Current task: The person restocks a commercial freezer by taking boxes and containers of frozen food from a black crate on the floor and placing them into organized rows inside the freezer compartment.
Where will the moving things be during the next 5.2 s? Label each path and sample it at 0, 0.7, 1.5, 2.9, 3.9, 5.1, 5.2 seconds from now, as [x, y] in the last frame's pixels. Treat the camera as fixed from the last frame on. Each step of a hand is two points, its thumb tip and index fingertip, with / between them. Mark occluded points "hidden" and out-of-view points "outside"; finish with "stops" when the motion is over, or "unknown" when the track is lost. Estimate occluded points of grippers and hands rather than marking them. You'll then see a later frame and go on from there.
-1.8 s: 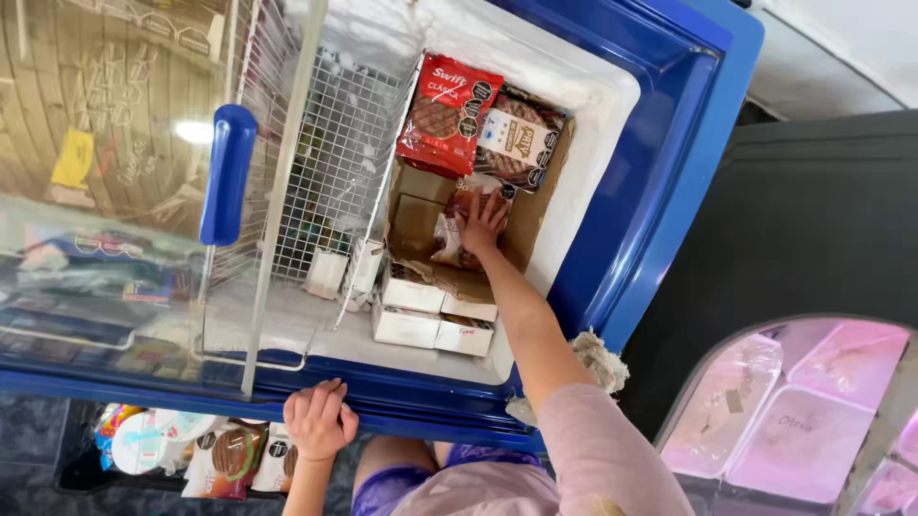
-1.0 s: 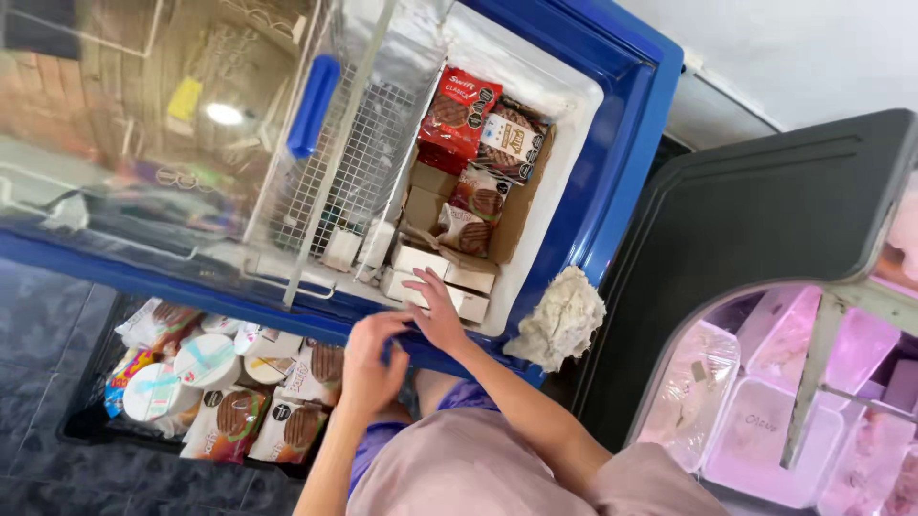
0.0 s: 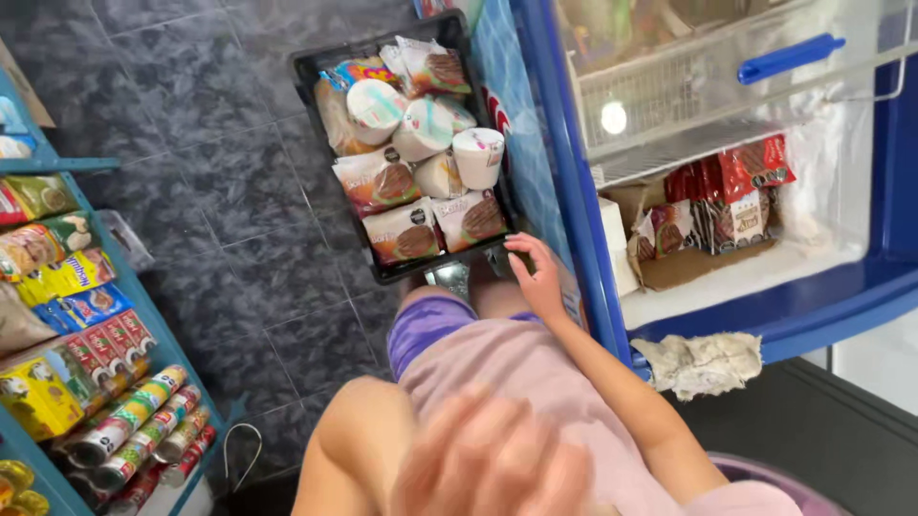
Barfy burger pack with black label: [376, 181] [378, 169] [371, 178] [518, 229] [679, 255] [678, 235] [666, 233]
left hand: [555, 462]/[558, 441] [381, 189]/[349, 190] [372, 201]/[358, 188] [488, 240]/[480, 221] [685, 259]/[671, 227] [669, 252]/[688, 227] [644, 263]/[680, 253]
right hand: [515, 265]/[508, 256] [525, 282]/[520, 275] [510, 279]/[506, 272] [522, 255]/[527, 242] [711, 319]/[724, 315] [684, 347]/[676, 340] [686, 346]/[677, 339]

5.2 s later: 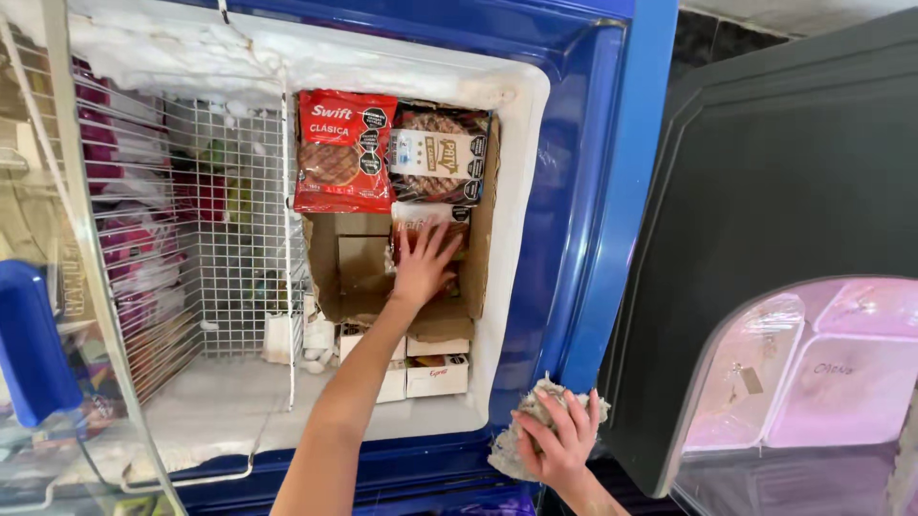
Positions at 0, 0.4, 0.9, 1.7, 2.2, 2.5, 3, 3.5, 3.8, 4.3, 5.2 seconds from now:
Barfy burger pack with black label: [429, 235] [431, 230] [412, 225] stops
left hand: [455, 277]/[461, 236] [424, 252]/[462, 221] [390, 285]/[428, 269] [426, 354]/[436, 338] outside outside outside outside outside outside outside
right hand: [525, 434]/[516, 425] [521, 433]/[513, 421] [516, 425]/[509, 415] [515, 419]/[513, 406] [517, 417]/[537, 388] [372, 506]/[351, 501] outside outside outside outside outside/[299, 503]

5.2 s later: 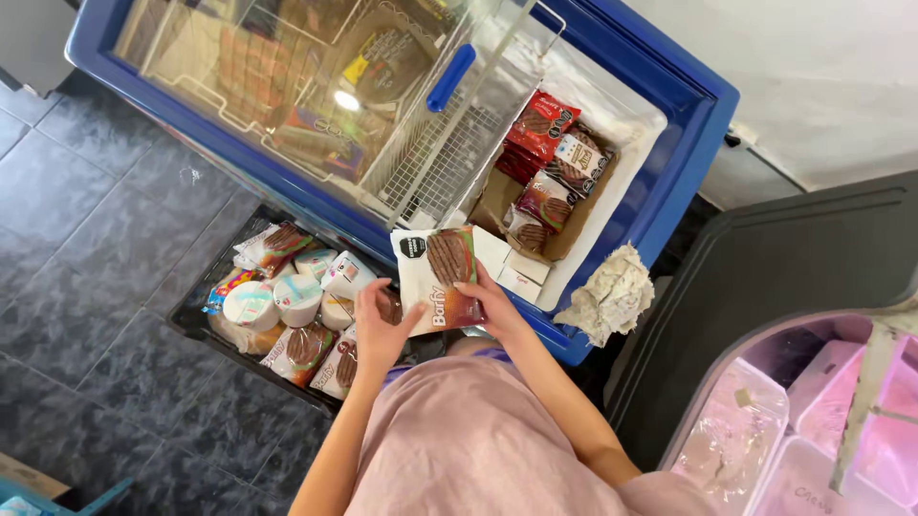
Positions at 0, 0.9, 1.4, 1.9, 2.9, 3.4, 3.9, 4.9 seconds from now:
Barfy burger four-pack: [438, 278] [447, 276] [463, 281] [505, 257] [537, 231] [534, 246] [531, 236] [529, 229]
left hand: [424, 315]/[393, 292] [402, 295]/[419, 283] [428, 309]/[439, 275] [494, 266]/[480, 255] [540, 244]/[518, 233] [524, 248]/[516, 252] [527, 247]/[517, 236] [504, 265]/[499, 253]
right hand: [456, 292]/[467, 260] [457, 310]/[446, 288] [507, 311]/[507, 276] [575, 296]/[590, 278] [587, 295]/[629, 284] stops

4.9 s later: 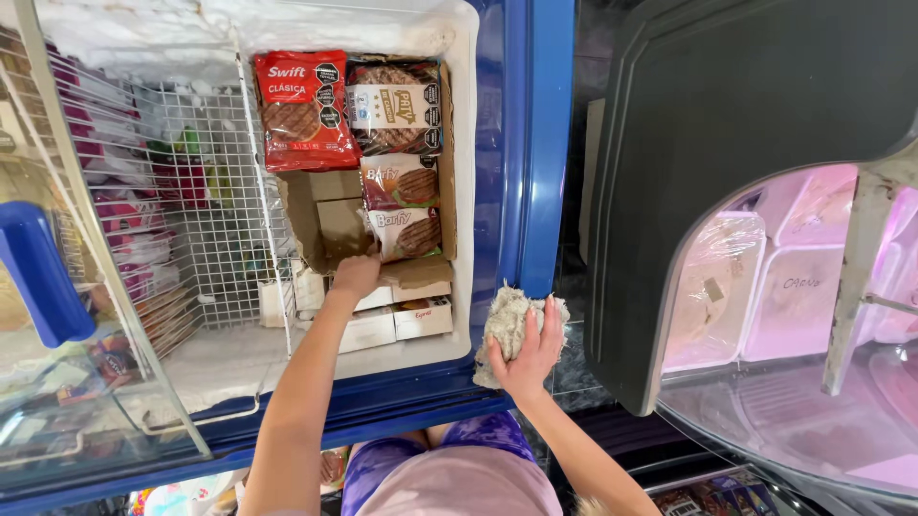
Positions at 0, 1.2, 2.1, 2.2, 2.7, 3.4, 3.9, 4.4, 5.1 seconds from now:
Barfy burger pack with black label: [259, 488] [259, 488] [259, 488] [259, 488] [259, 488] [246, 483] [234, 496] outside [285, 514]
left hand: [391, 291]/[379, 271] [434, 295]/[418, 286] [402, 243]/[405, 218] [402, 295]/[406, 265] [325, 515]/[321, 500] [247, 507]/[276, 487] [245, 515]/[255, 510] outside outside
right hand: [492, 342]/[534, 316] [489, 338]/[530, 311] [488, 336]/[527, 307] [485, 333]/[525, 304] [486, 324]/[528, 298] [473, 317]/[522, 293] [483, 303]/[527, 284] [444, 369]/[471, 338] [326, 484]/[324, 467]

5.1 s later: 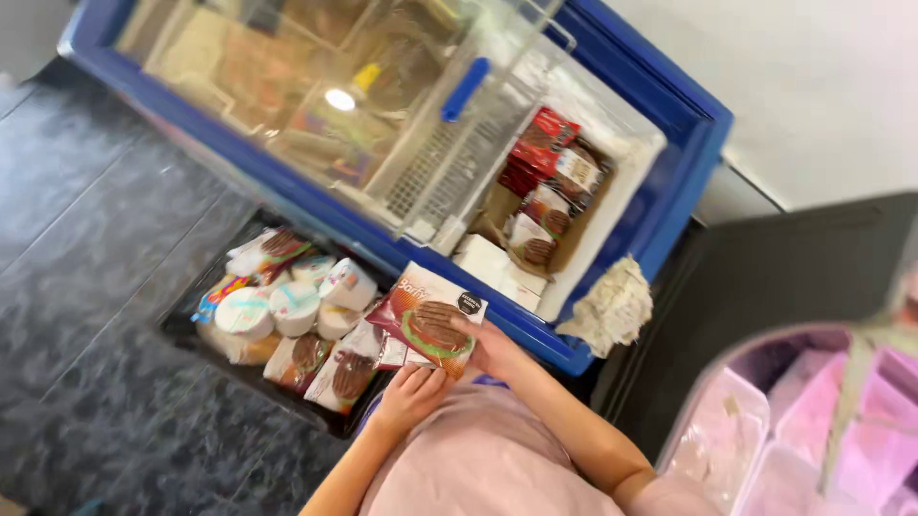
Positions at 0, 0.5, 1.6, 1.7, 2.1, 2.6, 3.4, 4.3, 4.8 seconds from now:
Barfy burger pack with black label: [427, 318] [495, 315] [539, 247] [542, 238] [557, 214] stops
left hand: [450, 391]/[452, 387] [450, 307]/[448, 273] [457, 260]/[445, 250] [454, 259]/[443, 253] [445, 256]/[447, 261] stops
right hand: [458, 323]/[451, 321] [506, 348]/[520, 302] [547, 246]/[561, 256] [552, 231]/[566, 245] [569, 204]/[582, 211] [529, 211]/[543, 193] [533, 203]/[558, 192] [477, 265]/[480, 249] [407, 315]/[397, 305]

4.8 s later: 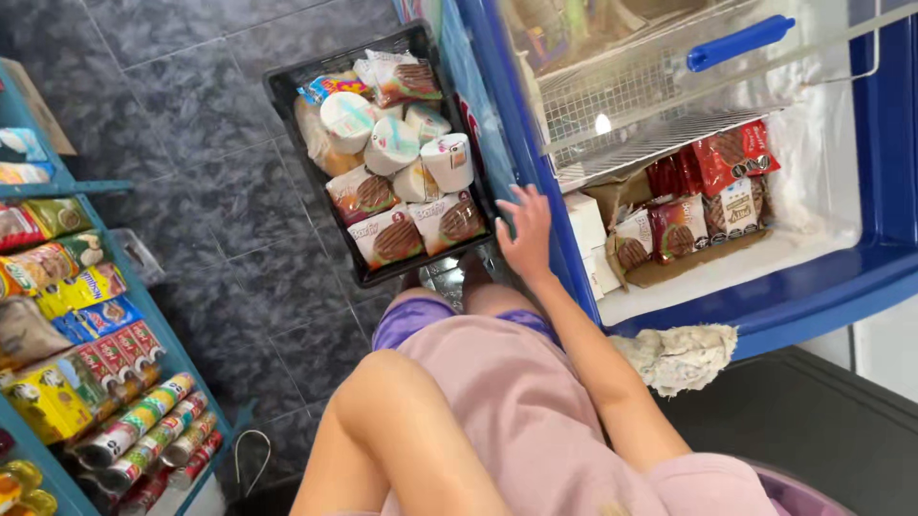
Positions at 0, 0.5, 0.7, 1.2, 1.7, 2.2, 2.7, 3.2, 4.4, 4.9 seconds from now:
Barfy burger four-pack: [448, 221] [448, 221] [450, 224] [445, 226] [443, 227] [468, 240] [540, 260] [628, 267] [640, 253] [644, 251]
right hand: [503, 228]/[500, 213] [454, 234]/[479, 222] [453, 233]/[481, 218] [448, 239]/[481, 221] [442, 242]/[461, 242] [484, 264]/[494, 261] [547, 303]/[578, 268] [645, 331]/[684, 329] [665, 340]/[693, 340] [667, 338]/[693, 337]

